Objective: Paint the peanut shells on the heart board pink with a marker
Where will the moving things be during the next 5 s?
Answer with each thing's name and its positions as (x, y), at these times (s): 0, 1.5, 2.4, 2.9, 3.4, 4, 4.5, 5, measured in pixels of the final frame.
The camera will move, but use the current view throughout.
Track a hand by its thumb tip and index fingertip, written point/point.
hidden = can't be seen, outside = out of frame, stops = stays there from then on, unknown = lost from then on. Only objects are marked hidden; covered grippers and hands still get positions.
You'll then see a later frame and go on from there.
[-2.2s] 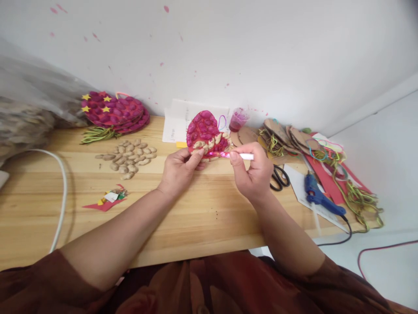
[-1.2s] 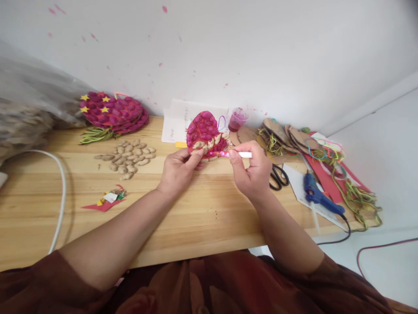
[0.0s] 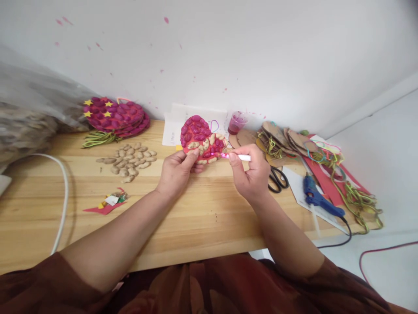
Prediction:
white marker with pink tip: (229, 156) hidden (243, 114) (249, 110) (259, 112) (238, 149) stops

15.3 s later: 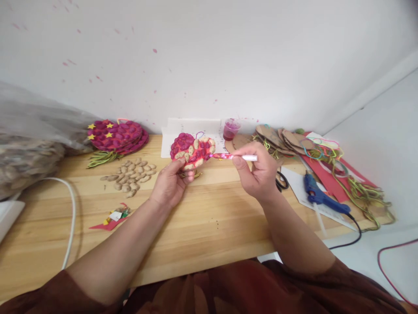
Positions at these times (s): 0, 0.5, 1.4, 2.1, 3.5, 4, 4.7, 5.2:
white marker with pink tip: (233, 157) (231, 158) (231, 157) (231, 158) (233, 155) (230, 158) (253, 131) (240, 119)
right hand: (234, 159)/(234, 157) (233, 160)/(233, 158) (234, 158)/(234, 157) (233, 160)/(232, 159) (234, 156)/(234, 156) (232, 158)/(231, 158) (257, 123)/(257, 130) (236, 116)/(239, 120)

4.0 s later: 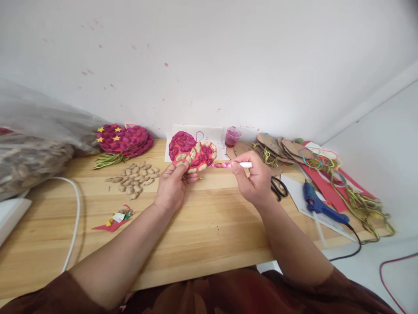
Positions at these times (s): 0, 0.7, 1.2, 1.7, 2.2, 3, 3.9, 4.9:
white marker with pink tip: (232, 165) (255, 139) (242, 127) (241, 128) (242, 128) (237, 156) (232, 161) (231, 161)
left hand: (192, 163)/(188, 164) (193, 162)/(189, 163) (194, 161)/(191, 163) (195, 161)/(192, 163) (194, 161)/(191, 164) (194, 161)/(191, 163) (198, 164)/(195, 167) (198, 165)/(196, 168)
right hand: (234, 164)/(233, 165) (258, 133)/(258, 139) (238, 125)/(240, 129) (236, 127)/(240, 131) (239, 126)/(241, 129) (237, 155)/(239, 156) (231, 159)/(233, 162) (230, 160)/(232, 162)

